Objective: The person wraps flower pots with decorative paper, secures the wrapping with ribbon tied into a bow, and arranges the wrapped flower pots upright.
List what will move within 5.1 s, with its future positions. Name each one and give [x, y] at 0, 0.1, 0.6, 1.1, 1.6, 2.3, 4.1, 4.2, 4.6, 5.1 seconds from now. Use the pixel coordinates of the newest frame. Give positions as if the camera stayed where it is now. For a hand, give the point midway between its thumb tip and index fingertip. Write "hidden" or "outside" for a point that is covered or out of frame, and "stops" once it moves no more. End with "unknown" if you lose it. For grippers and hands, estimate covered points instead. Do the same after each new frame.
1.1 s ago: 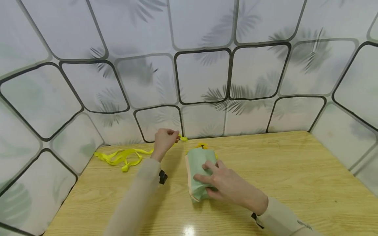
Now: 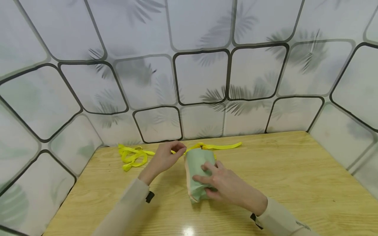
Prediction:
yellow ribbon: [141, 153] [141, 153] [141, 153] [141, 153] [141, 153] [141, 153] [167, 154] stops
left hand: [187, 150] [185, 156] [194, 190] [198, 190] [204, 186] [207, 183] stops
right hand: [199, 185] [199, 184] [199, 183] [204, 181] [211, 179] [225, 155] [277, 159] [270, 155] [248, 157] [247, 155]

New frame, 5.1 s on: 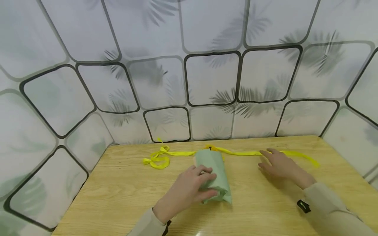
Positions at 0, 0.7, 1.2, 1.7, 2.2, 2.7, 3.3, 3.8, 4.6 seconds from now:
flower pot wrapped in green paper: [212, 172] [212, 172] [212, 173] [214, 176] [210, 153] [209, 150] [207, 150] [208, 157] [207, 150]
left hand: [216, 184] [211, 185] [208, 185] [211, 190] [207, 166] [206, 155] [204, 153] [204, 160] [205, 155]
right hand: [256, 158] [217, 183] [215, 183] [219, 189] [216, 161] [218, 149] [215, 151] [216, 159] [215, 152]

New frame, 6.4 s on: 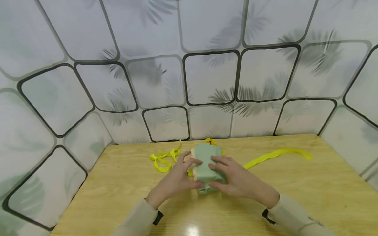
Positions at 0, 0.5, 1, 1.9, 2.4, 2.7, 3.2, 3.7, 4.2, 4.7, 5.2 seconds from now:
flower pot wrapped in green paper: [209, 166] [209, 166] [208, 167] [208, 167] [206, 166] [207, 166] [207, 167] [204, 169] stops
yellow ribbon: [174, 157] [174, 157] [181, 164] [171, 170] [174, 170] [174, 170] [174, 169] [175, 170] [184, 168] [195, 167] [199, 164]
left hand: [204, 173] [202, 177] [159, 154] [128, 126] [142, 146] [147, 157] [152, 180] [153, 174] [173, 152] [191, 146] [205, 144]
right hand: [209, 174] [205, 175] [204, 175] [204, 176] [205, 173] [205, 174] [205, 175] [201, 178] [203, 178] stops

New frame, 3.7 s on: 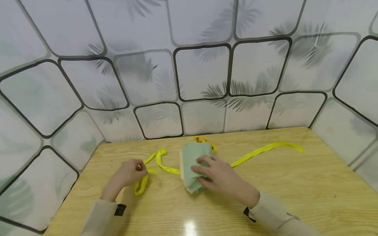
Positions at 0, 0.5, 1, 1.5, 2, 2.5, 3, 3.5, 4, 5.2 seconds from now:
yellow ribbon: [165, 168] [174, 167] [184, 166] [188, 162] [187, 161] [191, 157] [193, 159] [194, 159] [196, 156] [206, 153]
left hand: [146, 173] [166, 149] [184, 143] [198, 141] [187, 158] [190, 155] [193, 177] [197, 180] [199, 177] [200, 177]
right hand: [195, 174] [197, 175] [197, 177] [198, 176] [197, 177] [199, 176] [198, 176] [198, 176] [206, 163] [248, 150]

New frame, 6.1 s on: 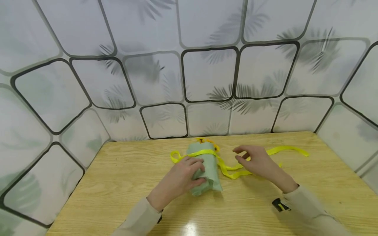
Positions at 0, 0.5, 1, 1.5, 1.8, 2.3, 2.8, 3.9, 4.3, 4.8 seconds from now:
yellow ribbon: [217, 157] [212, 155] [216, 159] [222, 156] [226, 156] [230, 159] [235, 158] [234, 170] stops
right hand: [235, 155] [217, 156] [231, 160] [252, 155] [257, 153] [273, 154] [286, 159] [305, 159] [277, 145] [268, 145]

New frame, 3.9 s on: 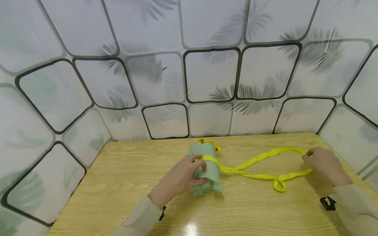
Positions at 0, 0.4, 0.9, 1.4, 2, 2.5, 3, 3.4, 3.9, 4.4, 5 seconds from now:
yellow ribbon: [235, 170] [234, 171] [235, 173] [236, 173] [230, 174] [229, 174] [228, 171] [228, 172] [228, 173] [225, 172] [209, 157]
left hand: [205, 177] [206, 177] [208, 172] [210, 172] [210, 172] [210, 172] [211, 171] [211, 171] [211, 171] [210, 171] [204, 165]
right hand: [307, 160] [279, 146] [269, 146] [242, 147] [215, 149] [205, 146] [217, 128] [205, 137] [211, 147] [220, 165] [210, 171]

